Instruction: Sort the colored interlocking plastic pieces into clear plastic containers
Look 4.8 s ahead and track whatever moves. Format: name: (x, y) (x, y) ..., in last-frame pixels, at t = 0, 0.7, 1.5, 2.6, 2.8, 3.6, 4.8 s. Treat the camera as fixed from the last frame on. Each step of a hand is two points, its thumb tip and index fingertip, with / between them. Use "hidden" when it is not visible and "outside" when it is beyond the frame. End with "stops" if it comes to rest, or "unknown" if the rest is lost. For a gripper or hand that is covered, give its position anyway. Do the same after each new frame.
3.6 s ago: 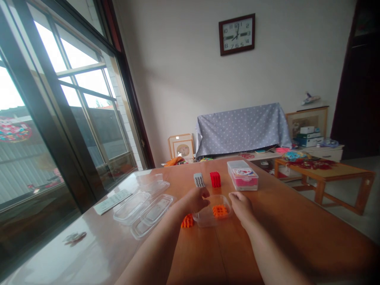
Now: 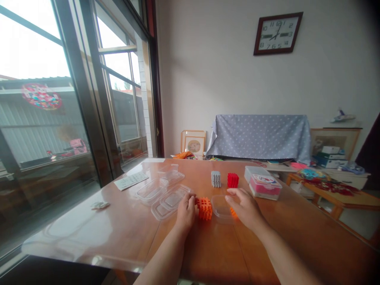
orange interlocking piece: (204, 202) (203, 203) (223, 209) (218, 210) (218, 210) (218, 210) hidden
orange interlocking piece: hidden hidden (204, 204) (204, 204) (204, 204) (218, 194) hidden
right hand: (228, 198)/(227, 192) (208, 212)/(206, 200) (229, 219)/(223, 207) (219, 213)/(221, 206) (211, 211)/(208, 196) (221, 202)/(219, 192) (205, 212)/(204, 200)

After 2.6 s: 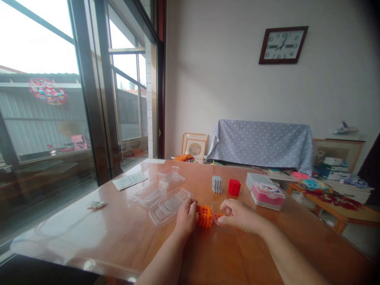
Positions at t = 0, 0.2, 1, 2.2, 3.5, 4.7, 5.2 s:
orange interlocking piece: (205, 211) (205, 211) (220, 200) hidden hidden hidden hidden
orange interlocking piece: hidden hidden (204, 212) (205, 211) (220, 216) (224, 216) (224, 216)
left hand: (194, 203)/(197, 206) (195, 204)/(198, 206) (194, 202)/(197, 205) (195, 202)/(198, 206) (194, 204)/(197, 205) (204, 216)/(205, 201) (205, 220)/(210, 202)
right hand: (220, 221)/(222, 214) (213, 219)/(209, 202) (222, 209)/(221, 198) (206, 219)/(205, 206) (222, 219)/(223, 207) unknown

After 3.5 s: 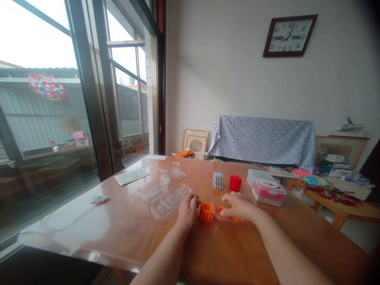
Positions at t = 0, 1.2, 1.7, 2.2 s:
orange interlocking piece: (206, 208) (206, 208) (206, 205) (205, 198)
left hand: (195, 199)/(198, 201) (205, 211)/(206, 197) (206, 215)/(211, 197) (206, 206)/(210, 193)

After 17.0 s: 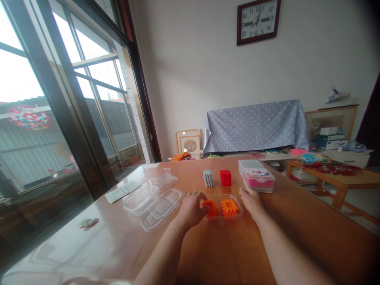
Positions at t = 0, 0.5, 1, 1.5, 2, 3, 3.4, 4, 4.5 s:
clear plastic lid: (166, 204) (166, 204) (166, 204) (166, 204) (165, 205) (217, 201) (217, 201) (220, 204) (220, 205)
left hand: (206, 208)/(207, 202) (206, 208)/(211, 208) (189, 208)/(192, 207) (182, 208)/(184, 205) (172, 210)/(174, 207) (216, 214)/(220, 212) (218, 216)/(221, 212) (198, 196)/(199, 204) (201, 196)/(200, 205)

